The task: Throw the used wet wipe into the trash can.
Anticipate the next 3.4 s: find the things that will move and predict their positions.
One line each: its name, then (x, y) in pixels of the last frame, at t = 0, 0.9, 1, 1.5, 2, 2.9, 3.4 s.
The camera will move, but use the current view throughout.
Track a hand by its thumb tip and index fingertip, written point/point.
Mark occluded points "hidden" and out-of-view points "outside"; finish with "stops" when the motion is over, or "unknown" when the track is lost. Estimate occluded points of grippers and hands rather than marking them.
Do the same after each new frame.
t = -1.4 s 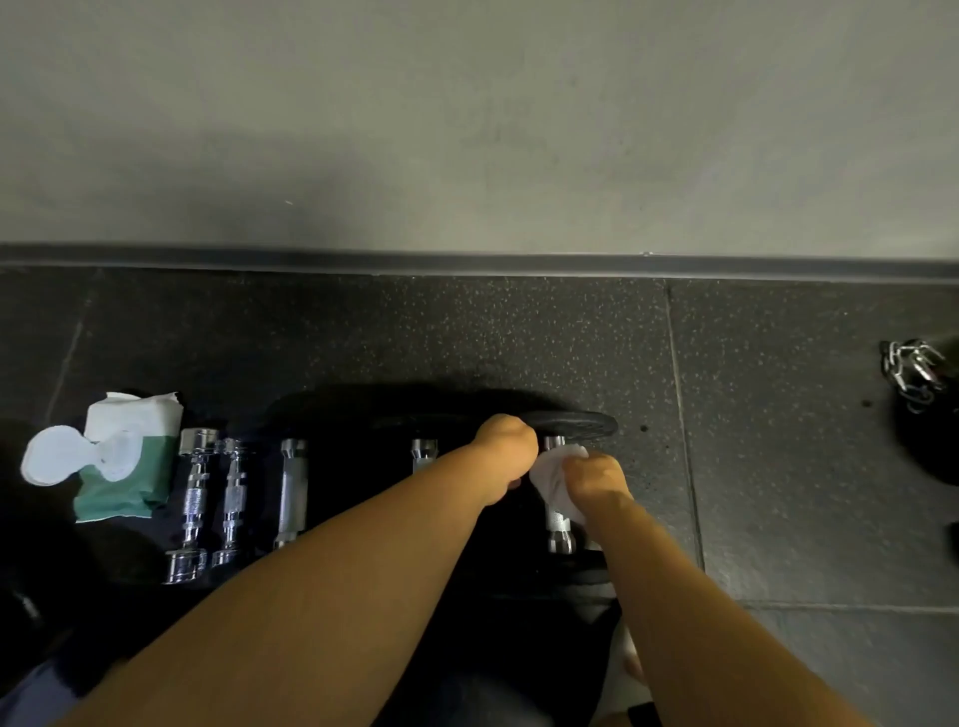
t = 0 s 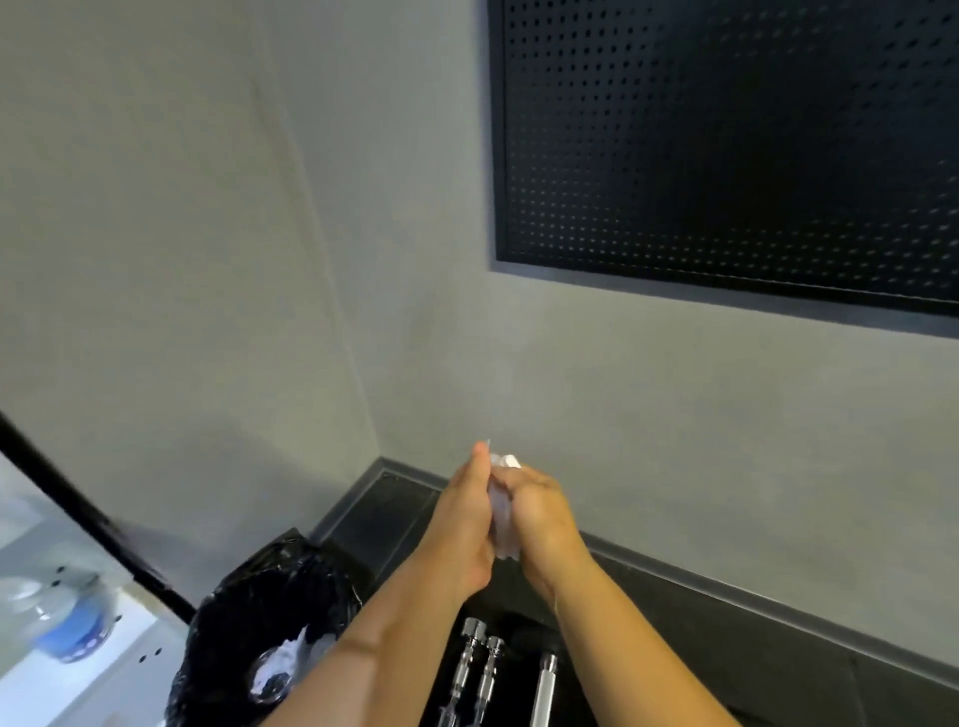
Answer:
white wet wipe: (502, 502) (449, 476) (430, 444) (456, 429) (500, 430) (400, 409) (307, 468)
left hand: (484, 446)/(517, 466) (444, 433)/(477, 443) (427, 409)/(491, 423) (390, 372)/(513, 386) (441, 409)/(456, 382) (390, 354)/(387, 424) (299, 432)/(292, 487)
right hand: (492, 471)/(479, 481) (442, 443)/(451, 394) (412, 474)/(421, 413) (479, 380)/(470, 453) (514, 397)/(486, 407) (390, 350)/(340, 389) (340, 431)/(371, 471)

